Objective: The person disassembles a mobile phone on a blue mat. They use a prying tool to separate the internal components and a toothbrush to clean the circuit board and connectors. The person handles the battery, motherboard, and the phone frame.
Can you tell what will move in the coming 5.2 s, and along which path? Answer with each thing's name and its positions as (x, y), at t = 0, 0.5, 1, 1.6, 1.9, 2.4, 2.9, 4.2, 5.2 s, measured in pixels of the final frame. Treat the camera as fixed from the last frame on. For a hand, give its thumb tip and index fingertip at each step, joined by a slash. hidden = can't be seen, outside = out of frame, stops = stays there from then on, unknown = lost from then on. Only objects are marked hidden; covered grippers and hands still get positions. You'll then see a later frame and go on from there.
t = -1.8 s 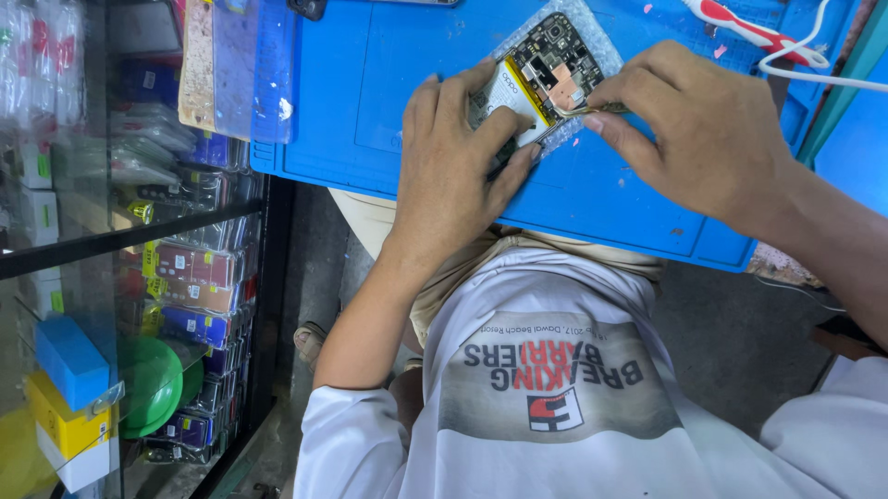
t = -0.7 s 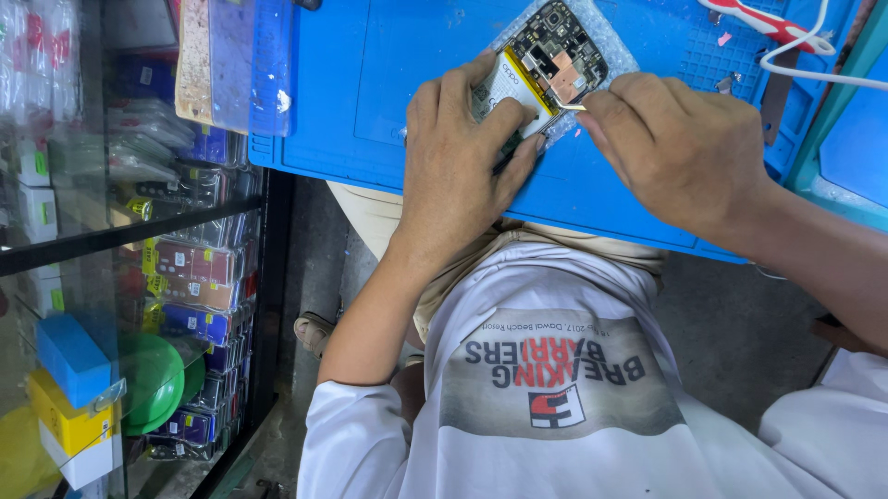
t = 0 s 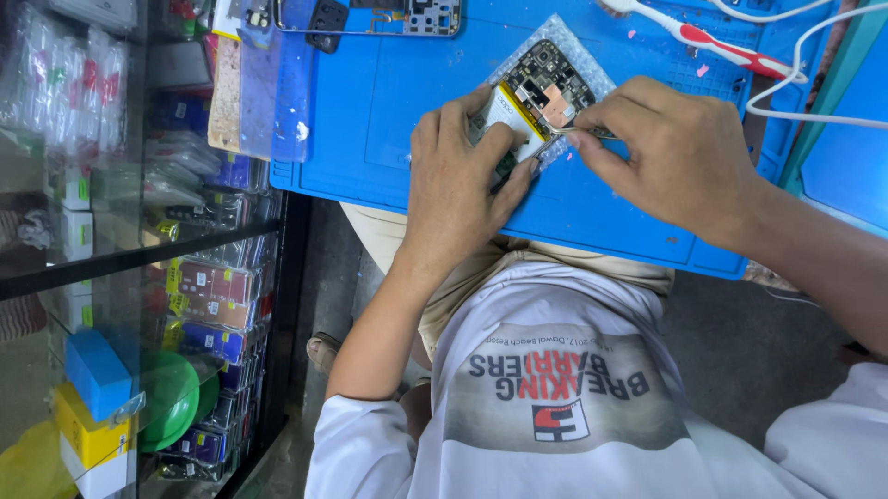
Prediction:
opened phone body with battery: (504, 128) (504, 128) (504, 128) (504, 128) (504, 128) (504, 128) (507, 131) (531, 142) (519, 130)
phone motherboard: (547, 85) (547, 85) (547, 85) (547, 85) (547, 85) (547, 85) (547, 85) (569, 112) (577, 125)
curved metal tweezers: (583, 130) (571, 136) (573, 136) (591, 126) (580, 126) (562, 129) hidden (641, 123) (608, 154)
bubble wrap sheet: (541, 96) (541, 96) (541, 96) (541, 96) (541, 96) (541, 96) (541, 96) (566, 91) (574, 92)
left hand: (530, 168)/(514, 145) (532, 169)/(518, 146) (533, 171)/(544, 114) (530, 173)/(529, 137) (532, 172)/(531, 138) (532, 173)/(531, 140) (529, 176)/(535, 109) (532, 187)/(520, 84) (525, 182)/(529, 61)
right hand: (575, 145)/(585, 131) (576, 150)/(583, 134) (588, 148)/(580, 135) (574, 136)/(578, 119) (573, 136)/(581, 123) (576, 132)/(573, 119) (590, 123)/(576, 118) (636, 135)/(641, 117) (614, 166)/(621, 150)

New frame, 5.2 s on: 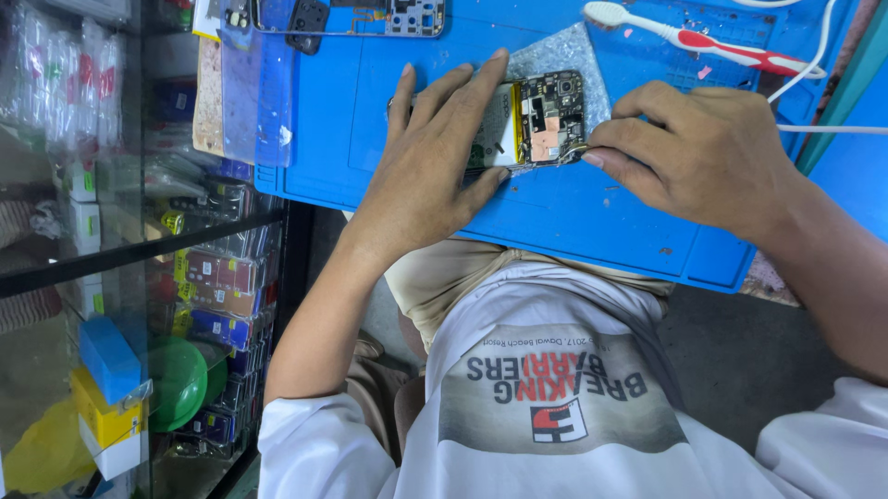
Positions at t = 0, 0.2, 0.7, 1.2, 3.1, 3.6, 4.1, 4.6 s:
opened phone body with battery: (488, 126) (489, 126) (500, 130) (501, 131) (474, 131) (477, 128) (472, 124) (463, 126)
phone motherboard: (552, 118) (553, 119) (559, 129) (559, 130) (531, 97) (527, 102) (524, 95) (510, 94)
curved metal tweezers: (586, 148) (582, 151) (606, 147) (612, 142) outside outside outside outside
bubble wrap sheet: (548, 83) (549, 83) (513, 80) stops
left hand: (503, 178)/(498, 52) (503, 180)/(500, 53) (504, 185)/(504, 53) (503, 185)/(507, 55) (537, 167)/(551, 103) (501, 159)/(490, 144) (509, 169)/(486, 154) (506, 172)/(483, 160)
right hand: (592, 161)/(599, 144) (593, 165)/(596, 146) (594, 170)/(606, 148) (598, 163)/(602, 143) outside unknown

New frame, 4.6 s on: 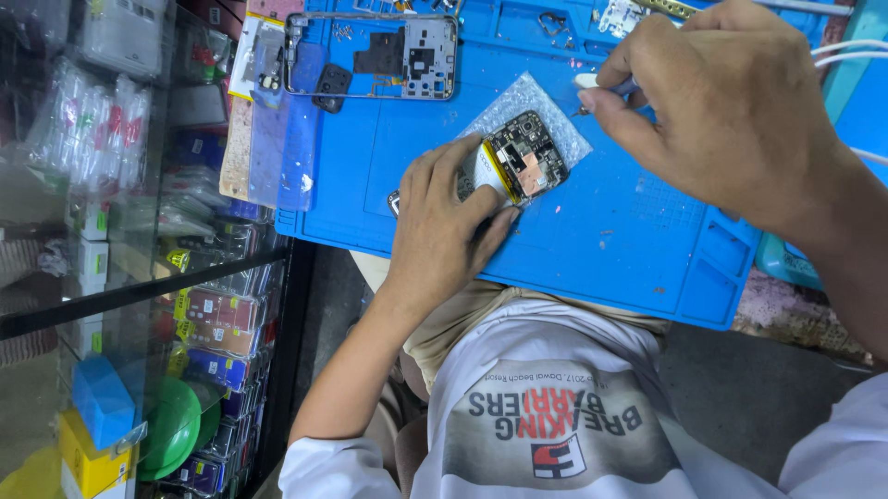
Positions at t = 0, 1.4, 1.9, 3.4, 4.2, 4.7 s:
blue precision screwdriver: (622, 91) (581, 82) (567, 130) hidden (584, 127) (571, 143)
left hand: (514, 215)/(493, 203) (512, 214)/(491, 203) (508, 207)/(490, 192) (508, 210)/(490, 197) (507, 204)/(479, 188) (502, 206)/(472, 184)
right hand: (592, 98)/(632, 79) (553, 105)/(584, 88) (542, 152)/(578, 131) (569, 164)/(563, 130) (577, 148)/(568, 100) (569, 175)/(571, 133)

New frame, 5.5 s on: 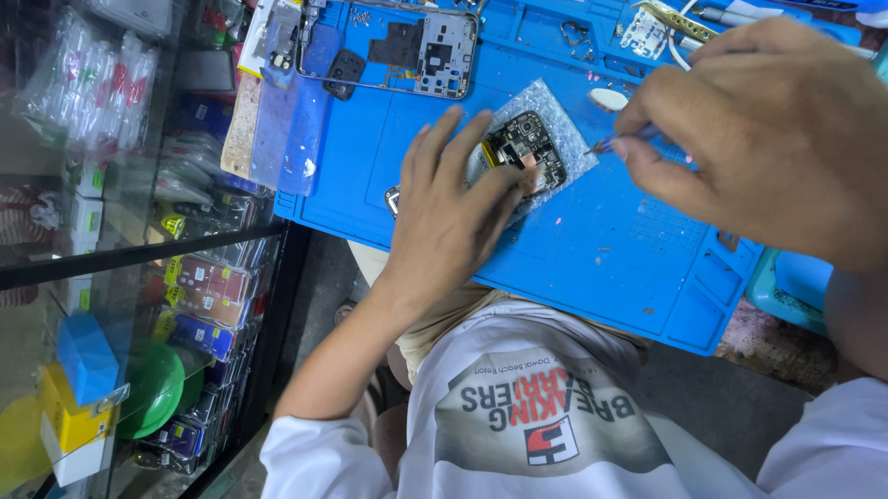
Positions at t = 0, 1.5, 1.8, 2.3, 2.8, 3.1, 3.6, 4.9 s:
opened phone body with battery: (477, 173) (477, 173) (484, 184) (479, 178) (477, 180) (477, 181) (475, 184) (478, 192)
blue precision screwdriver: (635, 136) (631, 64) (610, 76) (622, 98) stops
left hand: (517, 203)/(516, 174) (418, 95)/(406, 46) (494, 235)/(451, 149) (488, 227)/(442, 153) (484, 228)/(435, 153) (484, 229)/(435, 157) (484, 232)/(436, 161) (501, 238)/(451, 162)
right hand: (621, 153)/(641, 133) (660, 98)/(683, 93) (653, 118)/(651, 93) (589, 166)/(574, 130) (588, 155)/(569, 126) (593, 151)/(570, 125) (611, 130)/(594, 107) (743, 93)/(750, 67)

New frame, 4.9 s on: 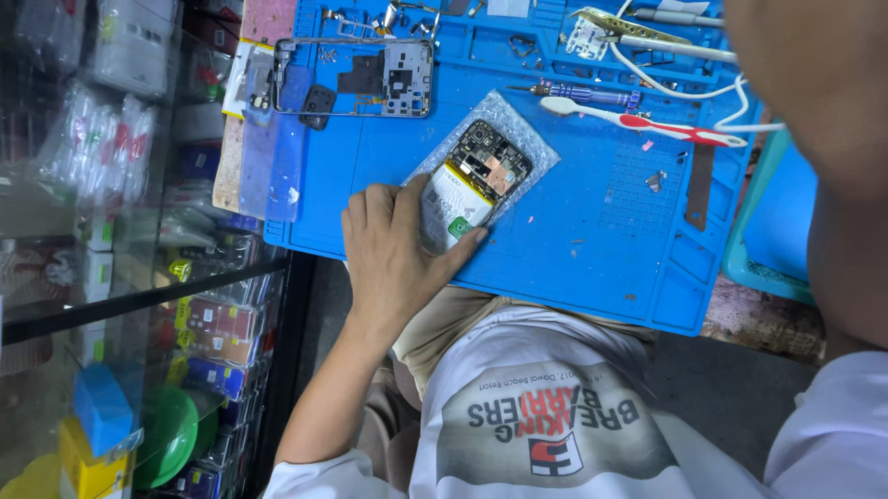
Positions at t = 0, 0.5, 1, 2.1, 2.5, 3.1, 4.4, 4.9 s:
phone motherboard: (490, 158) (498, 159) (501, 166) (505, 174) (505, 174) (503, 164) stops
curved metal tweezers: (633, 28) hidden hidden (545, 171) (549, 172) (534, 172) (544, 164) (580, 154)
bubble wrap sheet: (480, 164) (483, 172) (484, 172) (497, 175) (497, 175) (494, 170) (479, 183) (479, 183)
left hand: (479, 236)/(422, 170) (472, 237)/(430, 153) (475, 233)/(428, 162) (479, 239)/(436, 167) (480, 241)/(436, 169) (490, 234)/(431, 173) (505, 236)/(443, 155) (510, 208)/(454, 134)

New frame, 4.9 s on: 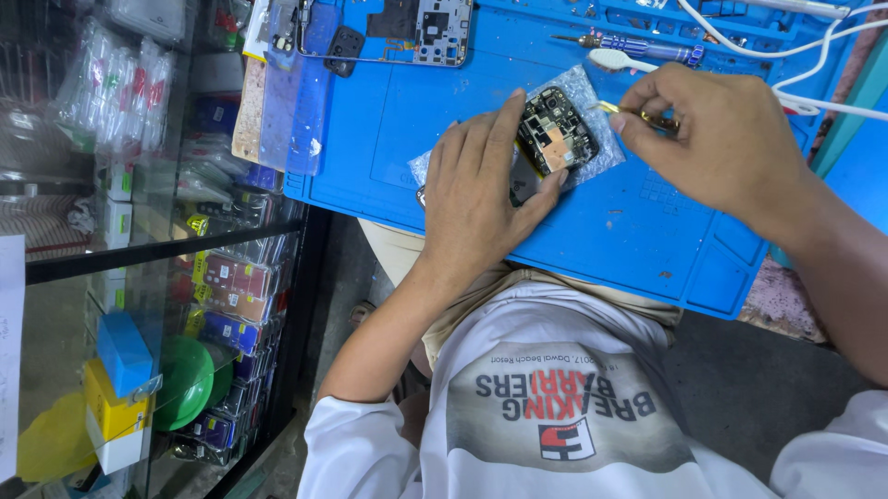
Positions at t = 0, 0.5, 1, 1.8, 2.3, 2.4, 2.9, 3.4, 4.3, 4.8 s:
opened phone body with battery: (511, 155) (515, 160) (525, 162) (523, 167) (525, 162) (525, 162) (528, 174) (405, 154) stops
phone motherboard: (558, 130) (561, 136) (574, 140) (627, 67) (757, 36) (748, 36) (729, 56) (714, 64) (667, 97) (655, 97)
curved metal tweezers: (649, 119) (637, 113) (642, 104) (651, 87) (651, 87) (651, 87) (651, 87) hidden hidden hidden
bubble wrap sheet: (524, 147) (524, 147) (524, 147) (524, 147) (543, 148) (543, 148) (548, 159) (425, 134) (406, 137) (406, 137)
left hand: (560, 176)/(512, 92) (559, 170)/(529, 98) (564, 181)/(545, 96) (560, 212)/(508, 85) (523, 219)/(478, 110) (523, 219)/(478, 111) (522, 224)/(484, 131) (421, 199)/(358, 118) (611, 95)/(611, 70) (610, 105)/(604, 82)
right hand: (620, 130)/(633, 109) (613, 124)/(627, 112) (581, 116)/(567, 92) (658, 27)/(639, 53) outside/(708, 23) outside/(706, 22) outside/(623, 16) outside/(620, 7) (677, 39)/(580, 21) (658, 45)/(575, 36)

